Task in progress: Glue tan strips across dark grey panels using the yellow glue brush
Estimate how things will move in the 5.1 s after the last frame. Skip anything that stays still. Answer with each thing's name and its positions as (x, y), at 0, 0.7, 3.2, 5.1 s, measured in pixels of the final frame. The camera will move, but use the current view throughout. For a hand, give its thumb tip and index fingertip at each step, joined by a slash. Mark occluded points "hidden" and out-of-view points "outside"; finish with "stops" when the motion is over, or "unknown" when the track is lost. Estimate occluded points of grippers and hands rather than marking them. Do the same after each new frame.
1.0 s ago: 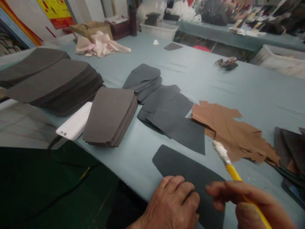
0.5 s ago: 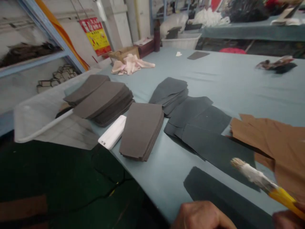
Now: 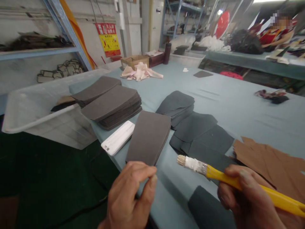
yellow glue brush: hidden (222, 180) (194, 182) hidden
left hand: (151, 179)/(157, 176) (145, 159)/(151, 153) (142, 148)/(150, 145) (141, 149)/(150, 145)

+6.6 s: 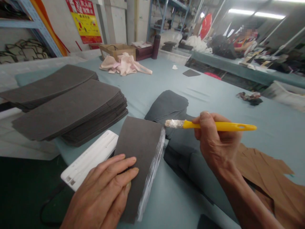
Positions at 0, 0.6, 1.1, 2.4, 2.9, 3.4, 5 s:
yellow glue brush: (208, 126) (207, 128) (209, 148) outside hidden hidden (128, 175)
left hand: (122, 189)/(137, 175) (126, 186)/(139, 174) (126, 186)/(141, 175) (126, 183)/(139, 173) (176, 207)/(163, 161) (175, 178)/(161, 146) unknown
right hand: (199, 110)/(192, 124) (199, 111)/(192, 130) (195, 128)/(191, 147) outside unknown

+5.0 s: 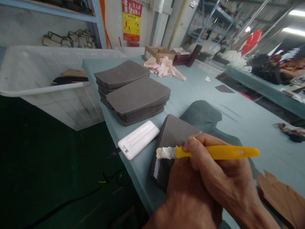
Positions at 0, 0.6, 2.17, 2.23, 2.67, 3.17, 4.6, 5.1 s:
yellow glue brush: (206, 153) (197, 124) (196, 114) (197, 116) (200, 138) (203, 172) hidden hidden
right hand: (187, 137)/(188, 158) (186, 113)/(184, 128) (191, 104)/(187, 118) (191, 106)/(187, 119) (187, 123)/(190, 146) (184, 152)/(187, 178) unknown

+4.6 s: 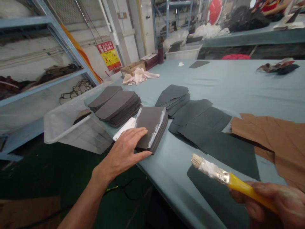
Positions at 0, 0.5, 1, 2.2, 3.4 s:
yellow glue brush: hidden hidden (223, 191) hidden outside
grey-brown tapered panel: (149, 126) (149, 126) (149, 126) (214, 147) (220, 157)
left hand: (149, 152)/(148, 132) (144, 150)/(148, 135) (143, 149)/(146, 135) (213, 166)/(197, 139) (206, 156)/(200, 138)

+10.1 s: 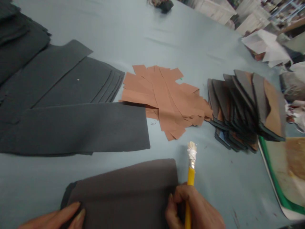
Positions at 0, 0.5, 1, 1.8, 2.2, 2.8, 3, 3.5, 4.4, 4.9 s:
yellow glue brush: hidden (189, 190) (196, 199) (185, 194) (187, 197) (183, 199) (183, 197) (187, 202) (191, 185) (151, 195)
grey-brown tapered panel: hidden (129, 198) (129, 206) (136, 209) (135, 212) (135, 215) (139, 208) (137, 203) (134, 207) (134, 207)

